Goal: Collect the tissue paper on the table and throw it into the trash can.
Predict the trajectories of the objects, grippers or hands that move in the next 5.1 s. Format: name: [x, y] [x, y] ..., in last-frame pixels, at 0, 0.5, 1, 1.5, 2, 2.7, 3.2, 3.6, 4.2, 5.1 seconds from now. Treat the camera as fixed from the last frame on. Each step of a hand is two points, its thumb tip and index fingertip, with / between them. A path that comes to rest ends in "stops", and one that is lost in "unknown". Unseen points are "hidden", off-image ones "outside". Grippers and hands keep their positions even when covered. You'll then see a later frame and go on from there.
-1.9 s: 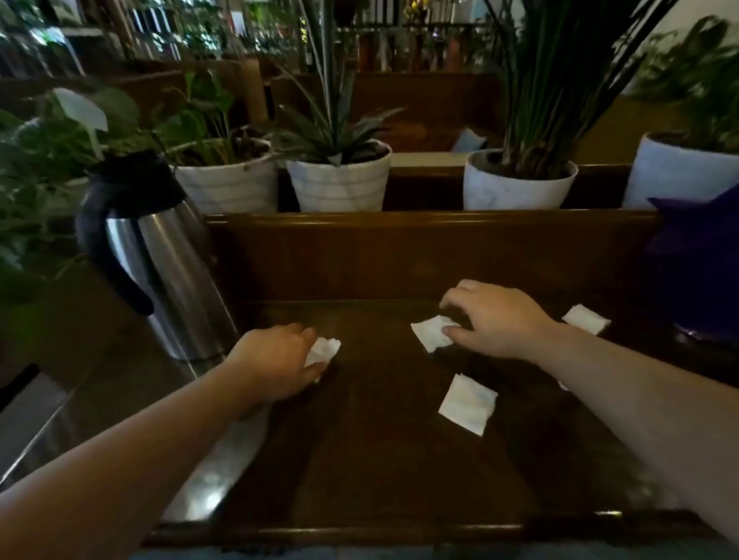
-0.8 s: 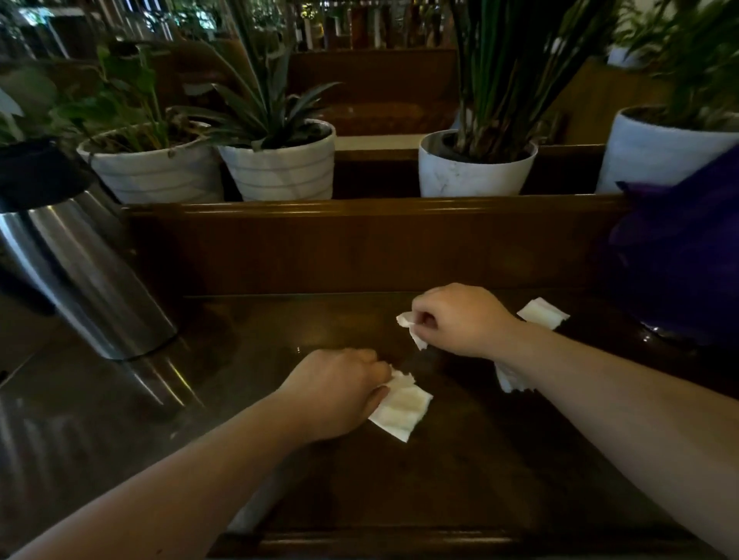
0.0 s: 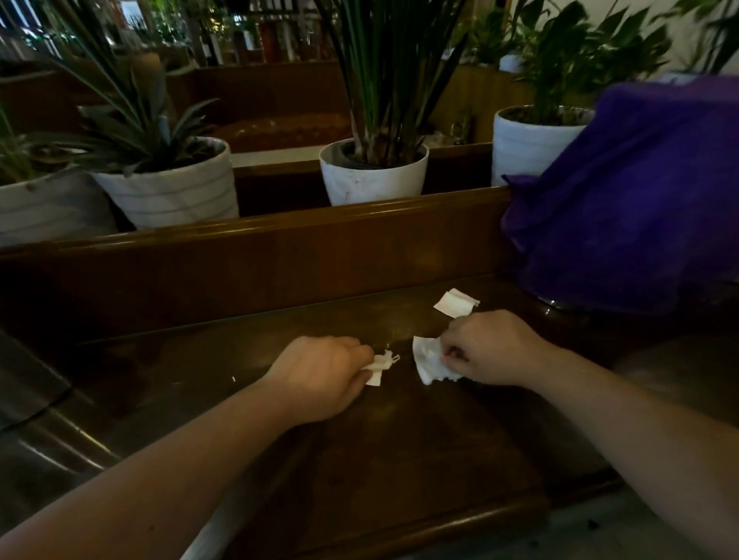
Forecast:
white tissue paper: [381, 361] [387, 335] [390, 311] [400, 320] [510, 431] outside outside outside outside outside
white tissue paper: [374, 378] [392, 350] [407, 324] [422, 337] [534, 497] outside outside outside hidden hidden
white tissue paper: [430, 360] [436, 325] hidden hidden hidden hidden hidden hidden hidden hidden
white tissue paper: [456, 304] [456, 304] [453, 302] [464, 309] [601, 521] outside outside outside hidden hidden
left hand: [375, 369]/[377, 361] [391, 342]/[387, 344] [405, 316]/[400, 318] [420, 330]/[413, 331] [532, 482]/[513, 476] outside outside outside outside unknown
right hand: [437, 358]/[446, 357] [448, 334]/[457, 337] [458, 310]/[469, 305] [468, 318]/[476, 319] [606, 546]/[617, 546] outside outside outside outside unknown

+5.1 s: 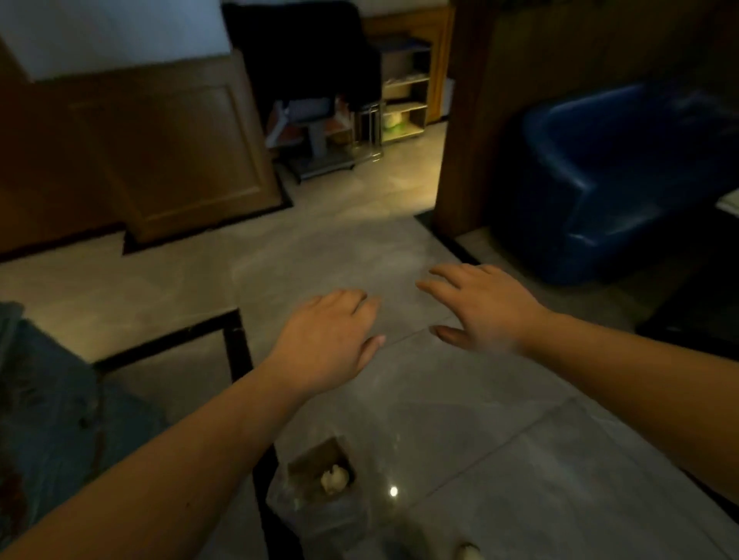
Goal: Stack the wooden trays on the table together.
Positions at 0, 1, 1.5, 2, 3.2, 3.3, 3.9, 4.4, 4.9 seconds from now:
left hand: [384, 335]/[378, 292] outside outside outside outside outside outside outside outside
right hand: [429, 329]/[419, 277] outside outside outside outside outside outside outside outside

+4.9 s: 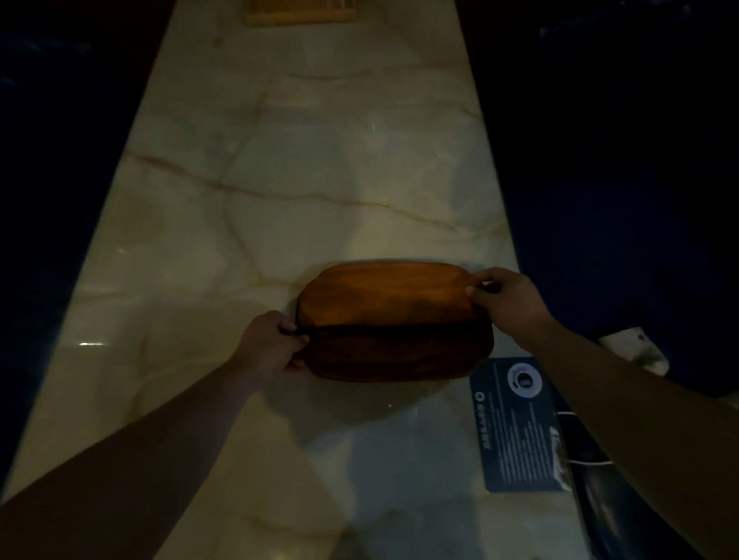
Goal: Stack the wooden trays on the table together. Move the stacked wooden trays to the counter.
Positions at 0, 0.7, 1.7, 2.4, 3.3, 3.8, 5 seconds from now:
dark-striped wooden tray: [394, 321] [388, 321] [62, 554] hidden hidden hidden hidden
left hand: [302, 339]/[294, 332] [301, 307]/[299, 328] outside unknown
right hand: [467, 288]/[467, 280] [472, 309]/[475, 310] [195, 421]/[200, 428] unknown

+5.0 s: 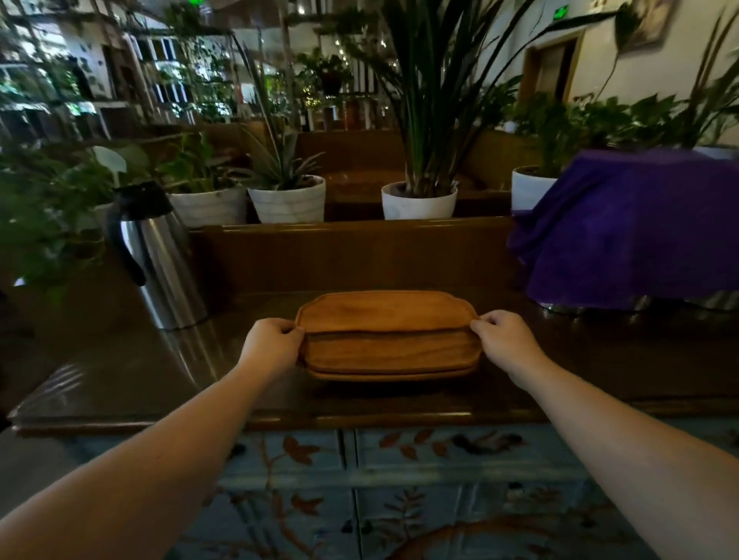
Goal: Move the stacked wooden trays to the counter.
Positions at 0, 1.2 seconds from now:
dark-striped wooden tray: [388, 331] [386, 310]
plain wooden tray: [390, 376] [388, 343]
left hand: [302, 327]/[311, 334] [325, 309]/[327, 314]
right hand: [470, 319]/[466, 336] [437, 304]/[443, 310]

